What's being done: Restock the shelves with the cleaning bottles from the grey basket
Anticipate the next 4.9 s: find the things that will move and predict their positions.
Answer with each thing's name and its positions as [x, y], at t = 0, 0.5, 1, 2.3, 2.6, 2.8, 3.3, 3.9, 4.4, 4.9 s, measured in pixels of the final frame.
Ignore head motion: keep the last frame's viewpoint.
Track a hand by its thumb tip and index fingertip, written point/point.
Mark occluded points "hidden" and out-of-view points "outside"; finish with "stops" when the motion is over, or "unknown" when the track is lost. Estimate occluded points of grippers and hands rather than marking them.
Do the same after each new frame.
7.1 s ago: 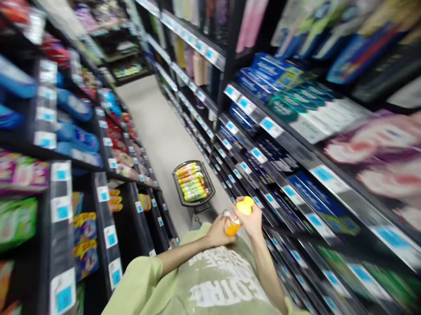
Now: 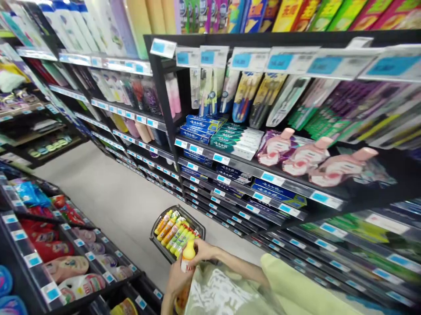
orange dish soap bottle with yellow cap: [187, 265] [230, 265] [270, 293] outside outside outside outside outside outside outside
left hand: [195, 265]/[191, 254] [238, 301]/[226, 270] outside/[262, 300] outside/[278, 302] outside outside outside outside outside/[293, 314] outside/[287, 313]

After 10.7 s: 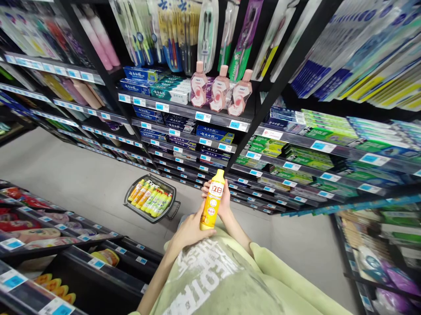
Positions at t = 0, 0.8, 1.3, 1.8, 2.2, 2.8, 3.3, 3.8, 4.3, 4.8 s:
orange dish soap bottle with yellow cap: [213, 200] [213, 201] [214, 197] [213, 196] [207, 196] [212, 199] [207, 195] [210, 197] [207, 200] [207, 200]
left hand: [213, 231]/[205, 202] [213, 231]/[208, 205] [210, 222]/[205, 202] [207, 215]/[203, 201] [193, 208]/[197, 207] [202, 216]/[208, 200] [199, 212]/[198, 197] [207, 224]/[205, 201] [209, 225]/[206, 203] [207, 227]/[207, 207]
right hand: [224, 178]/[213, 182] [224, 178]/[214, 182] [228, 177]/[217, 180] [229, 178]/[220, 178] [224, 177]/[218, 176] [221, 179]/[220, 180] [223, 176]/[214, 171] [221, 177]/[213, 172] [213, 179]/[206, 176] [214, 180]/[206, 176]

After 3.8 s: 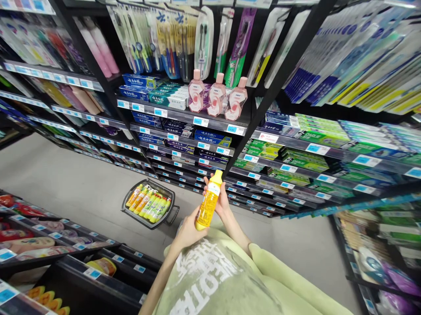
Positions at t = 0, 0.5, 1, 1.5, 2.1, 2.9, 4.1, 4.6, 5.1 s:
orange dish soap bottle with yellow cap: [209, 201] [207, 204] [206, 204] [207, 204] [203, 202] [199, 198] [181, 214] [146, 226] [72, 281]
left hand: [207, 228]/[204, 205] [209, 230]/[205, 207] [207, 232]/[206, 211] [205, 233]/[205, 216] [200, 230]/[197, 199] [188, 217]/[194, 204] [187, 219]/[173, 208] [160, 218]/[151, 218] [63, 278]/[67, 282]
right hand: [219, 180]/[211, 176] [212, 182]/[204, 180] [213, 183]/[205, 179] [212, 184]/[205, 180] [217, 185]/[203, 182] [198, 183]/[192, 183] [179, 223]/[172, 216] [168, 202]/[169, 200] [164, 187]/[169, 190]

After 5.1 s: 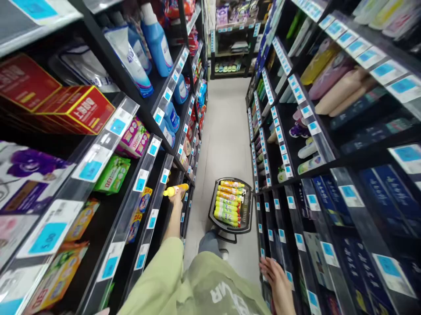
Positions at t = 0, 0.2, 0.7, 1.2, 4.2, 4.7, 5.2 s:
orange dish soap bottle with yellow cap: [176, 190] [170, 185] [172, 172] [172, 169] hidden hidden [263, 272]
left hand: [176, 185]/[175, 187] [170, 182]/[167, 183] [172, 170]/[168, 171] [174, 166]/[167, 169] unknown
right hand: [270, 260]/[265, 259] [262, 256]/[258, 257] [255, 246]/[253, 248] [251, 239]/[250, 242] [268, 295]/[263, 289] [251, 295]/[252, 292] [252, 276]/[256, 264]

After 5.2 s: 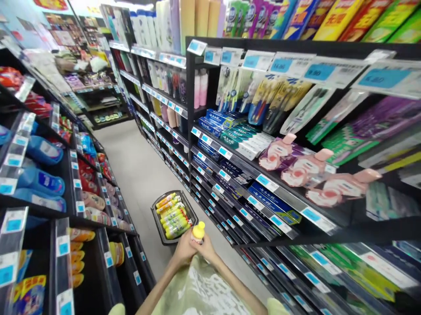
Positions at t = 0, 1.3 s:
orange dish soap bottle with yellow cap: [197, 234] [190, 244]
left hand: [200, 246]/[202, 236] [173, 266]/[183, 237]
right hand: [191, 243]/[193, 235] [220, 218]/[216, 216]

